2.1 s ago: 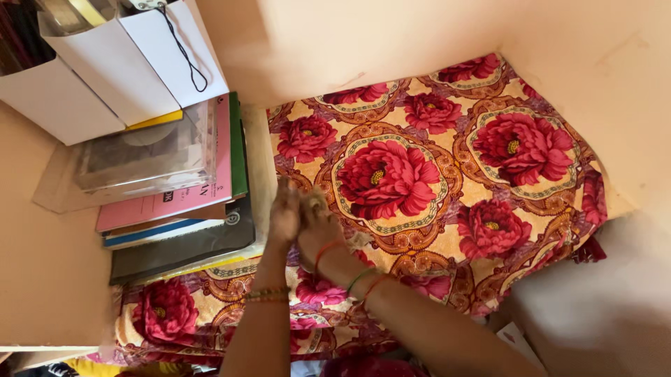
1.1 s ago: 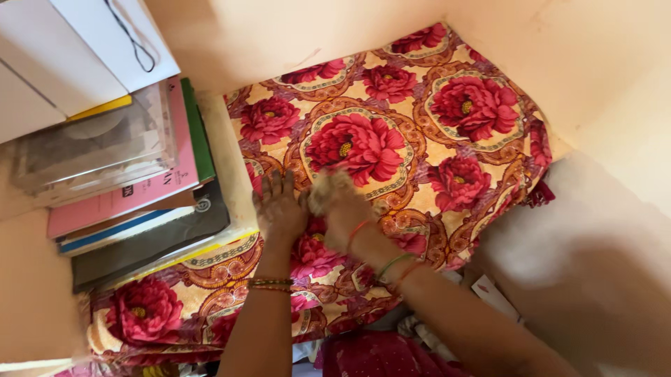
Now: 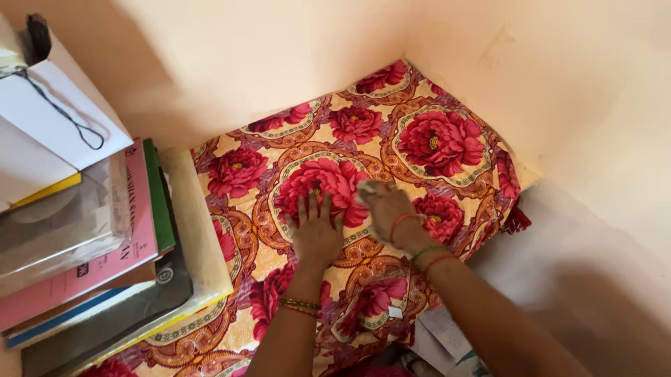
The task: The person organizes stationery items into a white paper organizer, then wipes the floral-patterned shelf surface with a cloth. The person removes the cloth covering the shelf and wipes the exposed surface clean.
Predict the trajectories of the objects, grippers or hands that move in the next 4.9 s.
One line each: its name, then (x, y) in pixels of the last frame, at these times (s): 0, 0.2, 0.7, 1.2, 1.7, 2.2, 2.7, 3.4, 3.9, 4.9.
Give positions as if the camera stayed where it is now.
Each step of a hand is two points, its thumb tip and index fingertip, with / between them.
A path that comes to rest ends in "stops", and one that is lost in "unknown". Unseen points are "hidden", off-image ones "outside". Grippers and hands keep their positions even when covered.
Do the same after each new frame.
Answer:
grey-green cleaning rag: (369, 193) (439, 166) (413, 187) (468, 194) (503, 237) (514, 248) (481, 162) (478, 178) (494, 189) (413, 157)
left hand: (338, 214)/(325, 192) (338, 211)/(321, 188) (387, 202)/(375, 178) (423, 197)/(405, 179) (405, 181)/(405, 178) (374, 168)/(376, 161) (398, 172)/(395, 160) (397, 180)/(390, 163) (370, 173)/(375, 164) (371, 176)/(358, 154)
right hand: (380, 220)/(362, 193) (443, 198)/(429, 163) (426, 215)/(404, 188) (460, 192)/(477, 184) (505, 210)/(504, 205) (510, 218)/(506, 222) (481, 150)/(491, 135) (469, 168)/(481, 177) (491, 173)/(496, 172) (411, 154)/(425, 157)

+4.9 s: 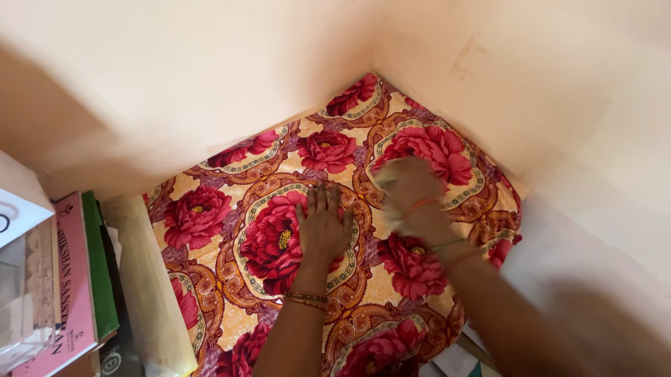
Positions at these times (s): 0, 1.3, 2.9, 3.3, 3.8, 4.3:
grey-green cleaning rag: (392, 183) (353, 144) (336, 110) (381, 130) (385, 104) (391, 120)
red floral shelf cloth: (294, 246) (294, 246) (294, 246) (294, 246) (294, 246) (308, 240)
left hand: (347, 211)/(332, 186) (337, 177)/(326, 155) (321, 152)/(310, 136) (319, 149)/(307, 135) stops
right hand: (389, 182)/(406, 182) (362, 159)/(359, 157) (341, 114)/(332, 113) (376, 96)/(376, 89) (393, 97)/(393, 88) (384, 102)/(397, 95)

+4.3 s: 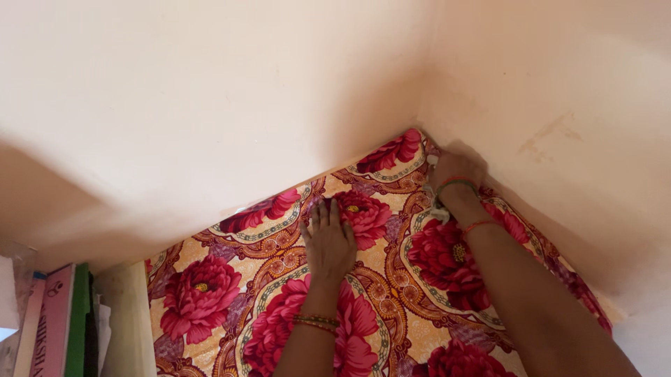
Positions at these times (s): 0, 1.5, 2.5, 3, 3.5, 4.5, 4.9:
grey-green cleaning rag: (434, 188) (402, 191) (361, 308) (378, 201) (390, 208) (421, 216) (443, 210)
red floral shelf cloth: (325, 298) (324, 303) (300, 306) (305, 302) (308, 301) stops
left hand: (346, 221)/(330, 200) (347, 223)/(328, 198) (340, 226)/(327, 220) (350, 226)/(332, 204) stops
right hand: (426, 167)/(442, 158) (398, 195)/(407, 186) (366, 293)/(365, 259) (375, 178)/(387, 155) (384, 159)/(385, 148) (394, 197)/(395, 182) (445, 171)/(436, 163)

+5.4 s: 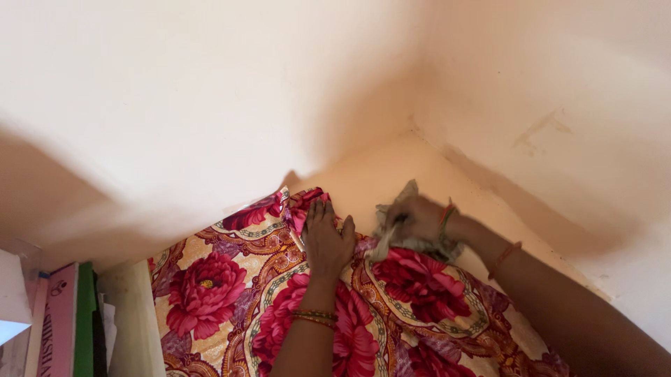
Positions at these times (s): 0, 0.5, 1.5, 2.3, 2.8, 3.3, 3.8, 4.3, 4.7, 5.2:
grey-green cleaning rag: (404, 225) (415, 192) (396, 136) (421, 176) (406, 134) (441, 148) (448, 152) (412, 136) (437, 156) (456, 200)
red floral shelf cloth: (304, 302) (305, 299) (321, 264) (316, 261) (319, 260) (315, 261) (315, 265) (314, 266) (311, 271) (320, 299)
left hand: (348, 219)/(326, 202) (369, 216)/(332, 198) (398, 215)/(381, 178) (399, 214)/(379, 179) (398, 213)/(380, 180) (397, 212)/(379, 180) (398, 214)/(381, 181) (398, 213)/(381, 180) (395, 213)/(379, 181) (431, 235)/(412, 203)
right hand: (394, 233)/(391, 226) (409, 206)/(418, 169) (394, 147)/(397, 132) (381, 170)/(385, 148) (413, 147)/(414, 137) (407, 155)/(414, 145) (411, 161)/(420, 152) (392, 156)/(397, 140) (429, 171)/(438, 154) (453, 225)/(455, 200)

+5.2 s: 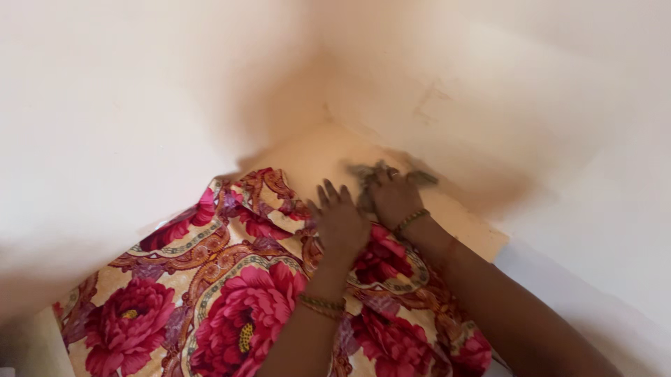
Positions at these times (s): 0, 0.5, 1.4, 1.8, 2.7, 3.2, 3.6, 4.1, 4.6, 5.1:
grey-green cleaning rag: (377, 176) (431, 198) (403, 244) (538, 298) (333, 259) (367, 272) (397, 283) (587, 159) (631, 234) outside
red floral shelf cloth: (262, 293) (270, 326) outside outside outside outside outside outside outside outside
left hand: (359, 211)/(339, 185) (392, 265)/(401, 238) (401, 309)/(388, 311) (386, 324)/(374, 324) (352, 340)/(322, 292) stops
right hand: (378, 199)/(377, 176) (436, 223)/(442, 212) (405, 272)/(395, 246) (530, 293)/(537, 283) (360, 291)/(350, 262) (488, 276)/(488, 256) (418, 311)/(396, 279) (585, 240)/(587, 221) outside (542, 314)/(541, 304)

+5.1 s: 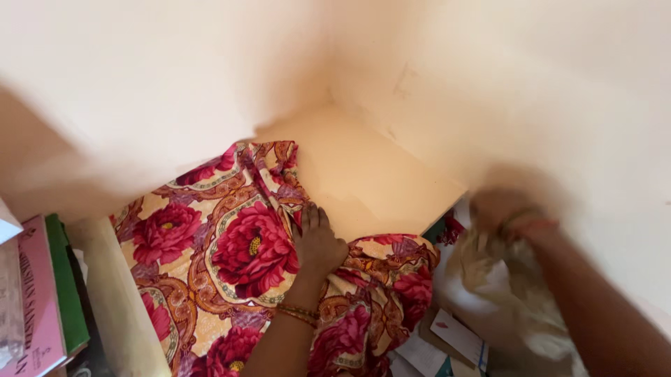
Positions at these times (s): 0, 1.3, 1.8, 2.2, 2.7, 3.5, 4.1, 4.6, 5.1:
grey-green cleaning rag: (503, 278) (475, 236) (338, 138) (319, 183) (309, 179) (374, 144) (384, 152) stops
red floral shelf cloth: (262, 257) (258, 243) (265, 246) (259, 249) (255, 246) (259, 252) (246, 273) (227, 310) (206, 339)
left hand: (336, 238)/(317, 206) (334, 231)/(314, 200) (337, 221)/(317, 197) (323, 221)/(303, 206) (382, 259)/(374, 241) (330, 225)/(324, 221) (290, 239)/(288, 218) (179, 276)/(168, 260) (189, 281)/(168, 269)
right hand: (475, 219)/(477, 216) (438, 168)/(432, 168) (397, 91)/(382, 87) (338, 195)/(341, 166) (317, 203)/(321, 176) (374, 172)/(373, 160) (288, 283)/(284, 275) (242, 241)/(256, 208) (235, 279)/(240, 255)

